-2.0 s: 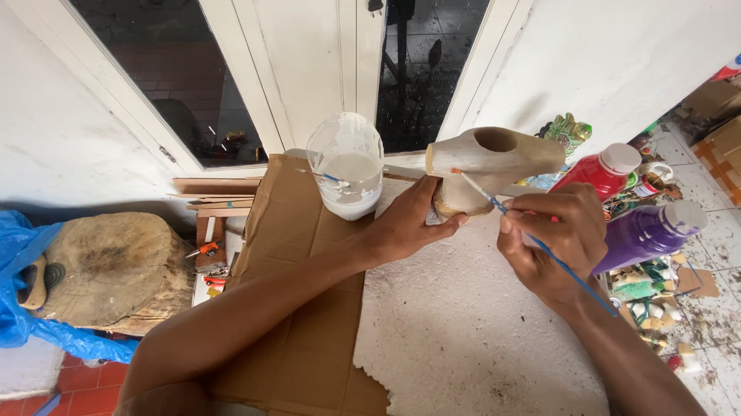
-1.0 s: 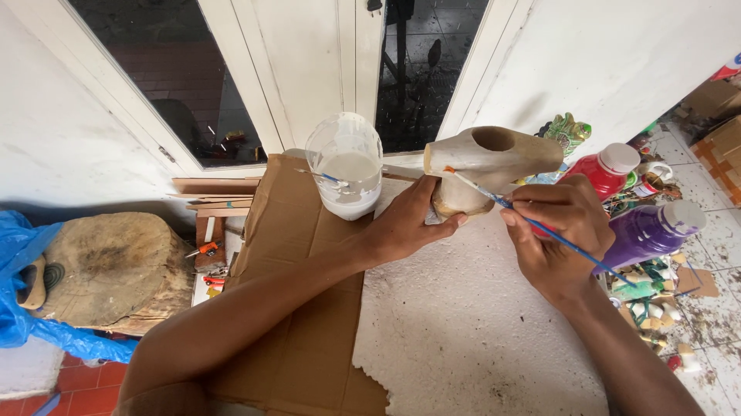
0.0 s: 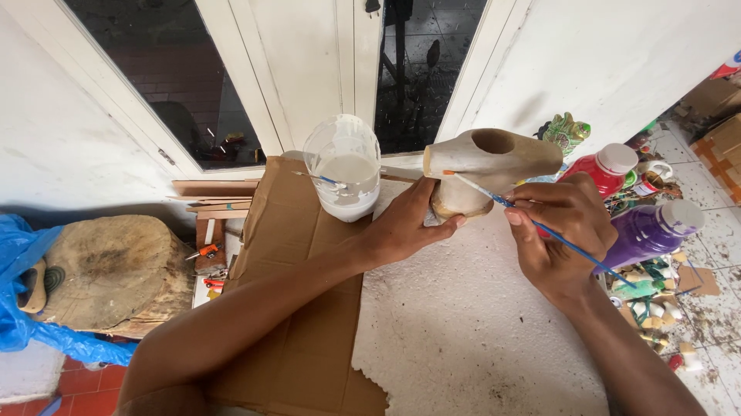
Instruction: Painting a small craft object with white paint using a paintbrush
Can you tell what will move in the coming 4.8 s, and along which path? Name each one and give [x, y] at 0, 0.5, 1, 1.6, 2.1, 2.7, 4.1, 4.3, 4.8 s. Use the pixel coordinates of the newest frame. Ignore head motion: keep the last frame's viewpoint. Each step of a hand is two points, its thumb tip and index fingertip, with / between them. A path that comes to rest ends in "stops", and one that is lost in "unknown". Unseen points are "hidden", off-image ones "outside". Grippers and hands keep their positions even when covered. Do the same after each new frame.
hollow wooden craft figure: [478, 166] [477, 165] [475, 164] [476, 164] [476, 164] [475, 163] [527, 153] [491, 156] [485, 156]
thin blue paintbrush: [538, 225] [542, 228] [547, 229] [550, 238] [555, 237] [558, 239] [387, 141] [343, 142] [329, 129]
left hand: [462, 221]/[453, 188] [461, 219]/[454, 183] [461, 219]/[451, 186] [462, 220]/[451, 190] [461, 219]/[446, 196] [461, 219]/[444, 196] [447, 223]/[448, 219] [449, 222]/[457, 201] [447, 223]/[455, 202]
right hand: [516, 206]/[523, 212] [521, 208]/[528, 213] [526, 208]/[533, 213] [529, 218]/[535, 220] [534, 214]/[539, 218] [539, 215]/[542, 220] [380, 144]/[380, 145] [354, 151]/[364, 153] [340, 139]/[358, 144]

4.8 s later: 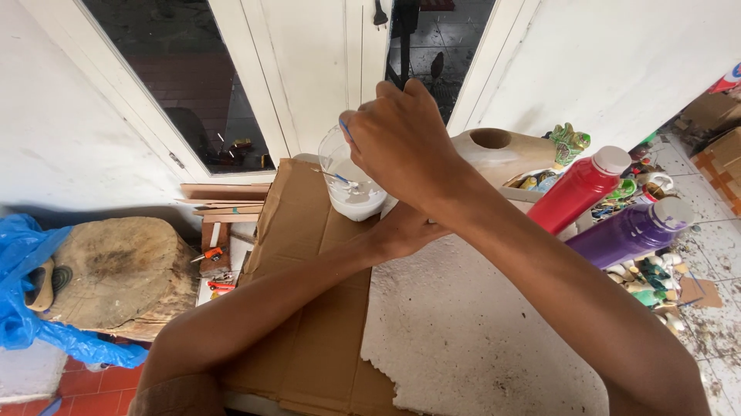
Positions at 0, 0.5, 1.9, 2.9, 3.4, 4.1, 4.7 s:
hollow wooden craft figure: [491, 159] [473, 166] [480, 163] stops
thin blue paintbrush: [346, 131] [524, 65] [521, 227] [563, 224] [562, 228] [548, 225] [543, 221]
left hand: [454, 224]/[462, 204] [465, 214]/[453, 179] [462, 213]/[451, 176] [462, 210]/[453, 170] [462, 211]/[451, 174] [462, 208]/[453, 177] [462, 210]/[450, 181]
right hand: [356, 140]/[373, 145] [486, 57]/[482, 60] [495, 206]/[491, 210] [546, 202]/[540, 203] [545, 211]/[534, 219] [531, 194]/[525, 203] [526, 195]/[520, 207]

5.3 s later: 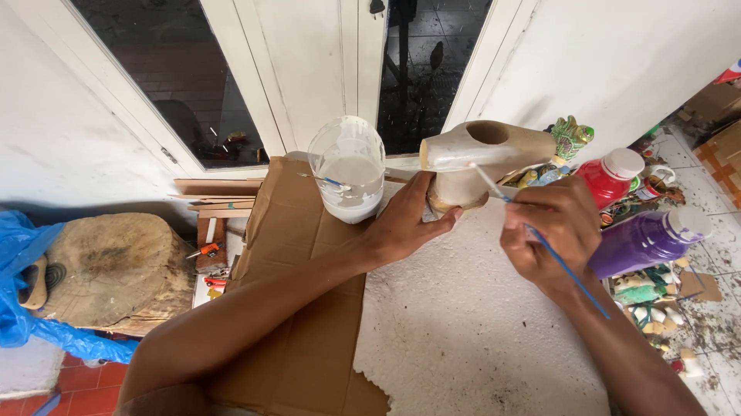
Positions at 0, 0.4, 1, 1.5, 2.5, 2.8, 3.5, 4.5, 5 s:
thin blue paintbrush: [536, 235] [554, 245] [540, 231] [538, 233] [587, 223] [572, 226] [518, 235] [564, 230] [580, 217]
right hand: [509, 212]/[507, 209] [532, 216]/[525, 224] [517, 213]/[519, 211] [511, 211]/[515, 212] [561, 202]/[566, 194] [546, 211]/[542, 227] [499, 206]/[489, 210] [540, 215]/[542, 205] [564, 192]/[562, 194]

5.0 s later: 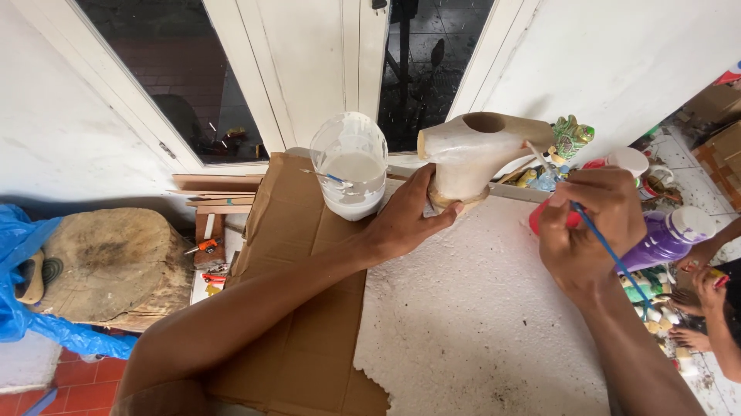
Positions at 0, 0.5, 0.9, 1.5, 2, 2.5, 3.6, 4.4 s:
thin blue paintbrush: [584, 216] [572, 225] [500, 233] [499, 235] [562, 223] [519, 233] [552, 226] [570, 222]
right hand: [568, 191]/[566, 193] [556, 202]/[541, 229] [479, 207]/[468, 209] [477, 211]/[470, 214] [540, 196]/[548, 202] [492, 208]/[495, 207] [529, 204]/[527, 202] [550, 204]/[552, 193]

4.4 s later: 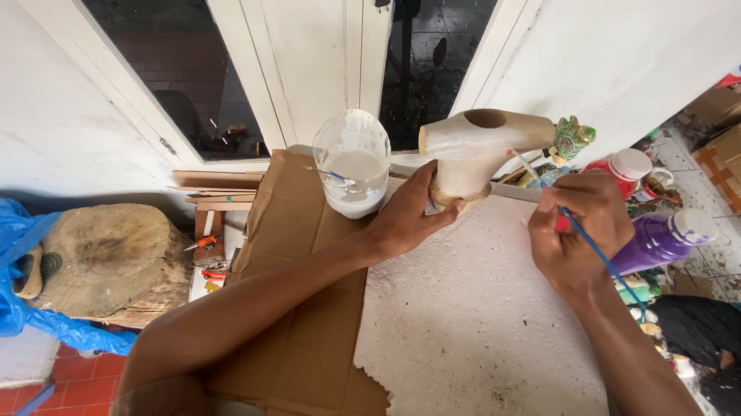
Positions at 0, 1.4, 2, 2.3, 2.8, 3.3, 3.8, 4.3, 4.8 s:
thin blue paintbrush: [572, 222] [533, 228] [544, 231] [561, 215] [516, 230] [600, 213] [578, 219] [570, 222] [537, 227]
right hand: [553, 204]/[554, 193] [508, 209]/[508, 205] [515, 208]/[521, 206] [545, 190]/[540, 191] [493, 203]/[487, 206] [581, 187]/[581, 185] [559, 186]/[559, 191] [544, 194]/[534, 224] [518, 199]/[514, 205]

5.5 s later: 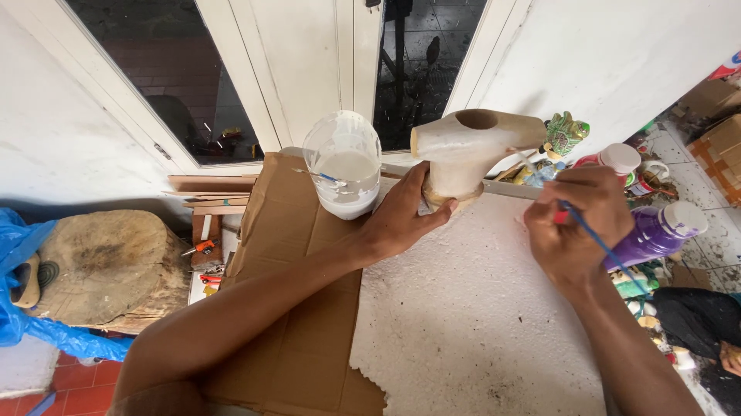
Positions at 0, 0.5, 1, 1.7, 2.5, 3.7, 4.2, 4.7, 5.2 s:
hollow wooden craft figure: [465, 150] [466, 150] [469, 151] [501, 132] [487, 135] [457, 153] stops
thin blue paintbrush: [574, 214] [583, 212] [504, 244] [343, 123] [333, 128] [592, 133] [605, 166] [602, 177] [608, 184]
left hand: [454, 204]/[443, 174] [455, 203]/[444, 174] [452, 209]/[452, 174] [451, 203]/[442, 172] [448, 205]/[445, 195] [451, 199]/[449, 179] [448, 199]/[439, 187] [448, 199]/[436, 182] [448, 199]/[441, 169]
right hand: [555, 182]/[554, 193] [561, 182]/[562, 185] [470, 227]/[473, 224] [367, 136]/[368, 144] [356, 131]/[363, 141] [568, 120]/[576, 118] [587, 153]/[594, 151] [572, 164]/[560, 174] [568, 163]/[561, 170]

